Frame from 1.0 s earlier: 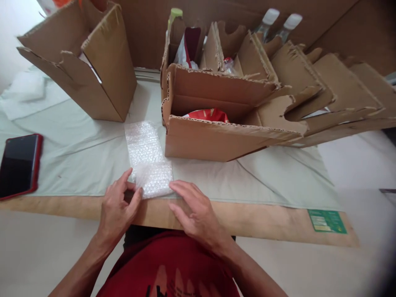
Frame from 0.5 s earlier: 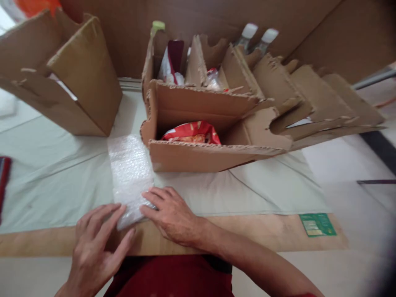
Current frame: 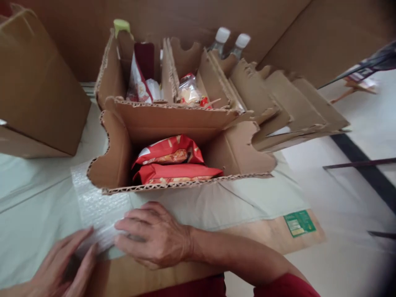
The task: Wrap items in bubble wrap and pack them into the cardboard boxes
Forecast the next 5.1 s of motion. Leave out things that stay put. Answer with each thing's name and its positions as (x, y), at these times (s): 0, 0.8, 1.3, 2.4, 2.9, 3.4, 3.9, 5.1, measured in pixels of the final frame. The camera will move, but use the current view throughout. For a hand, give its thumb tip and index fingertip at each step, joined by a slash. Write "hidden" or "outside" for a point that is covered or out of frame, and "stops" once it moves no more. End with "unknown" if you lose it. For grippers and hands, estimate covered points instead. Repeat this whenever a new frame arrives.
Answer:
bubble wrap piece: (102, 223) (92, 227) (90, 220) hidden (214, 149) (206, 156) (212, 154) (181, 208)
cardboard box of red snack bags: (176, 157) (176, 157) (176, 157) (176, 157) (176, 157) (176, 157) (176, 157) (101, 241)
left hand: (92, 248)/(91, 229) (88, 247)/(79, 231) (71, 237)/(63, 221) (123, 250)/(126, 232) (133, 252)/(137, 240) (133, 249)/(136, 237) unknown
right hand: (125, 245)/(115, 238) (115, 236)/(104, 232) (111, 233)/(103, 223) (322, 226)/(350, 188) (226, 141)/(218, 132) (213, 144)/(209, 149) (265, 181)/(265, 166) (175, 265)/(178, 222)

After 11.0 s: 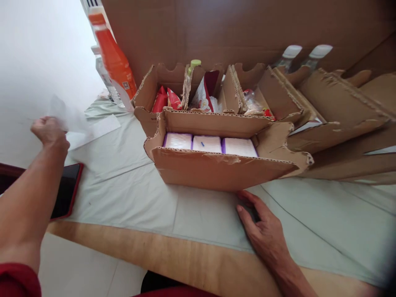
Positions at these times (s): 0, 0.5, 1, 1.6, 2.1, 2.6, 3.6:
cardboard box of tissue packs: (213, 153) (213, 153) (213, 153) (213, 153) (219, 159) (216, 160) (216, 160)
bubble wrap sheet: (68, 118) (123, 247) (214, 252) (229, 228) (229, 228) (215, 217) (219, 226)
left hand: (59, 110)/(60, 110) (98, 246)/(116, 213) (169, 241)/(170, 211) (163, 190)/(149, 166) (182, 194)/(171, 169) (205, 230)/(210, 206) (170, 235)/(173, 235)
right hand: (239, 204)/(237, 192) (218, 273)/(232, 218) (262, 272)/(250, 253) (262, 208)/(257, 190) (260, 193)/(253, 179) (212, 226)/(204, 207) (286, 258)/(267, 255)

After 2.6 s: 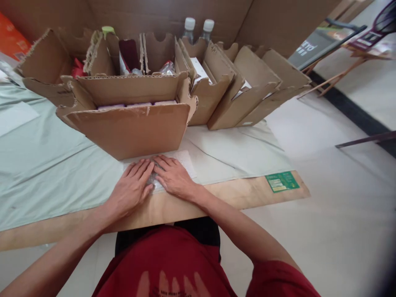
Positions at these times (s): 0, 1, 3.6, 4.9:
bubble wrap sheet: (158, 171) (153, 171) (132, 92) (137, 105)
left hand: (151, 182)/(154, 164) (114, 191)/(118, 191) (105, 91)/(100, 87) unknown
right hand: (157, 177)/(150, 166) (198, 175)/(188, 178) (168, 90)/(169, 94) (168, 128)/(176, 112)

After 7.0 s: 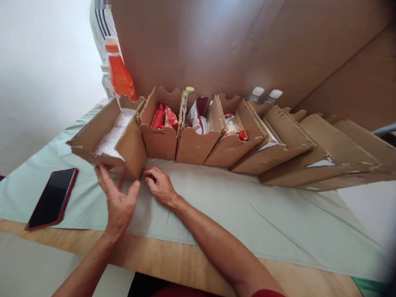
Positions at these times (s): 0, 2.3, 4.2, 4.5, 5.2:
cardboard box of tissue packs: (114, 139) hidden (153, 159) stops
bubble wrap piece: hidden outside (212, 219) (211, 219) (203, 253)
left hand: (140, 181)/(101, 163) (193, 208)/(191, 180) (203, 222)/(206, 217) (201, 232)/(206, 223) (199, 223)/(204, 206)
right hand: (146, 178)/(140, 175) outside (314, 163)/(318, 168) (293, 163)/(296, 168) (244, 256)/(231, 247)

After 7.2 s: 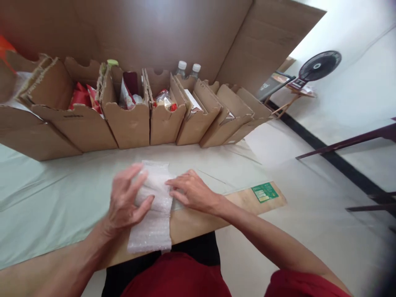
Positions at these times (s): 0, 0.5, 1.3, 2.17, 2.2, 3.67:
bubble wrap piece: hidden hidden (147, 191) (159, 178) (159, 179) (162, 198)
bubble wrap piece: (137, 100) (137, 100) (137, 100) hidden hidden (167, 177)
left hand: (149, 191)/(146, 174) (154, 187)/(157, 182) (131, 192)/(123, 169) (153, 189)/(156, 184) (153, 189)/(156, 183) (157, 192)/(159, 179)
right hand: (173, 183)/(167, 178) (172, 106)/(162, 108) (168, 189)/(159, 192) unknown

